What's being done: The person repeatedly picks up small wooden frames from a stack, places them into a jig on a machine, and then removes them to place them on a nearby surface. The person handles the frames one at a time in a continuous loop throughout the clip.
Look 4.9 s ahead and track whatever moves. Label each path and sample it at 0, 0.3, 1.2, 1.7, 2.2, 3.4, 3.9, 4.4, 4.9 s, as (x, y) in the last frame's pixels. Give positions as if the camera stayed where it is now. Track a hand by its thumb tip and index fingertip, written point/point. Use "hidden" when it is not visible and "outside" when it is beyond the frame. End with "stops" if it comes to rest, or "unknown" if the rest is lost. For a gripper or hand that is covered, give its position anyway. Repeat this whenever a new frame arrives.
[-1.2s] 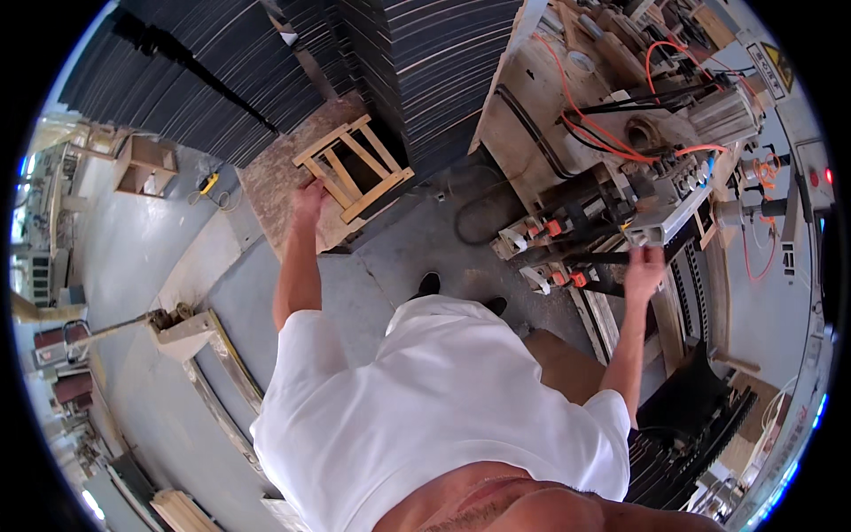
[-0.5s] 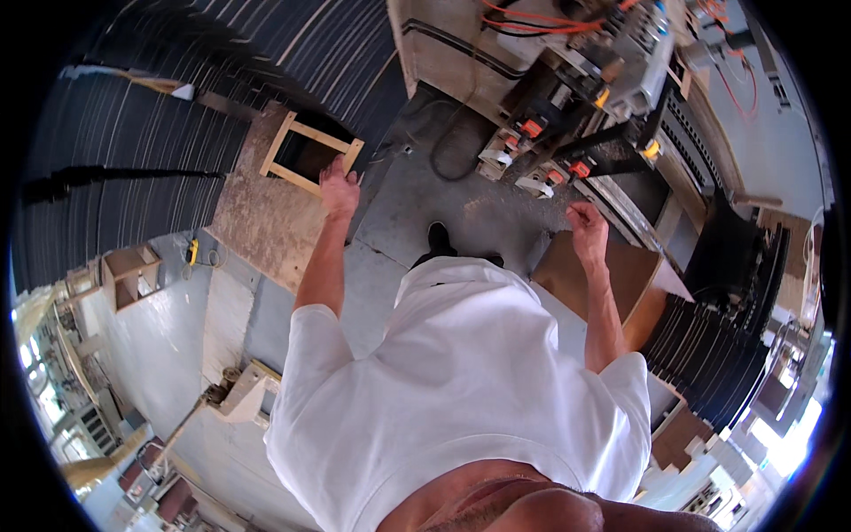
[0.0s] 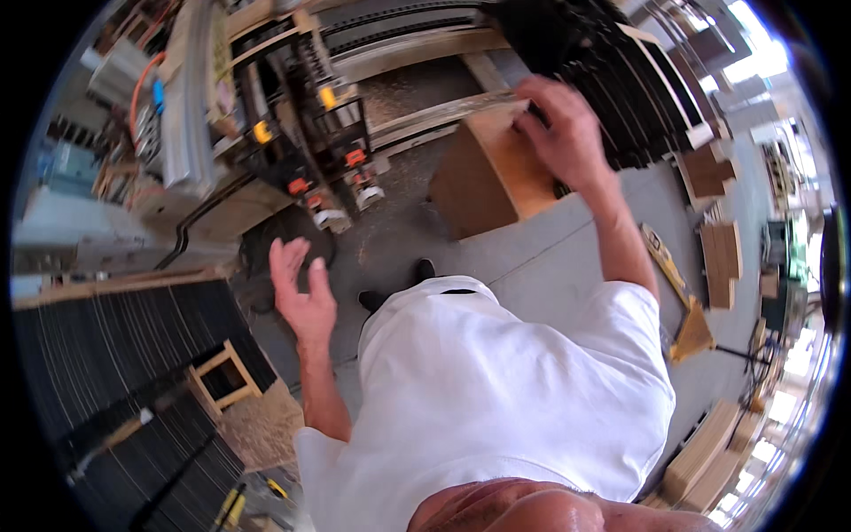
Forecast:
small wooden frame: (270, 36) (270, 36) (270, 36) (280, 49) (273, 69) (301, 218) (301, 239) (323, 213) (323, 218)
small wooden frame: (665, 82) (668, 85) outside (361, 15) (290, 52) (273, 35) (270, 39) stops
left hand: (314, 269)/(279, 249) (619, 356)/(650, 330) (267, 63)/(270, 74) (276, 70)/(279, 74) (287, 94)/(286, 88) (307, 241)/(305, 234) (305, 257)/(302, 256) (321, 232)/(322, 232) (324, 232)/(324, 236)
right hand: (525, 115)/(527, 97) (678, 105)/(687, 98) (630, 61)/(633, 44) (390, 54)/(382, 45) (311, 76)/(304, 68) (283, 53)/(278, 46) (280, 55)/(277, 48) (278, 55)/(271, 55) (277, 53)/(267, 51)

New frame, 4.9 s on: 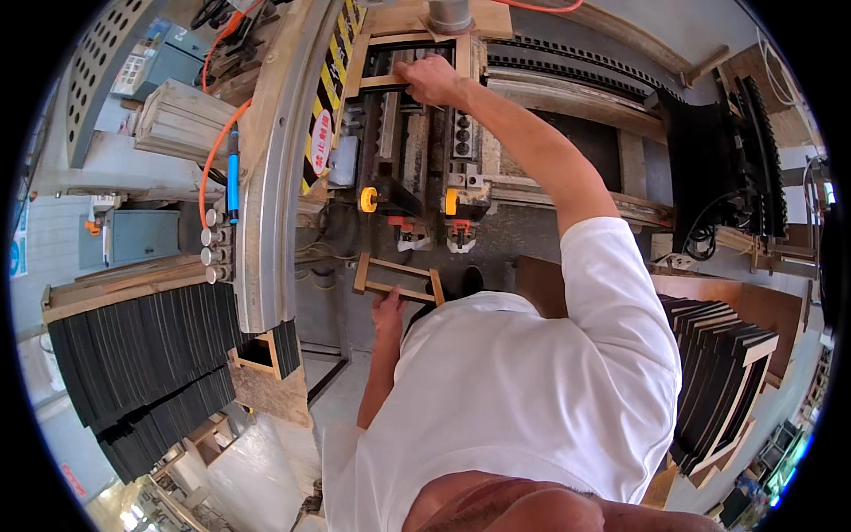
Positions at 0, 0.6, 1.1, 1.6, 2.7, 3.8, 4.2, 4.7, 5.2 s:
small wooden frame: (399, 281) (393, 291) (357, 317) (275, 396) (256, 357) stops
small wooden frame: (735, 403) (735, 403) (735, 403) (735, 403) (735, 403) (733, 387) (612, 236) (600, 59) (548, 2)
left hand: (395, 289)/(393, 287) (394, 296)/(391, 295) (358, 333)/(352, 326) (277, 414)/(276, 408) (333, 343)/(326, 334) (429, 244)/(432, 237) (431, 267)/(436, 263) (401, 273)/(402, 268) (420, 296)/(419, 293)
right hand: (414, 85)/(403, 75) (415, 84)/(405, 74) (414, 80)/(405, 71) (374, 125)/(379, 115) (454, 325)/(452, 311) (686, 437)/(704, 429) (605, 261)/(604, 245) (592, 63)/(588, 60) outside

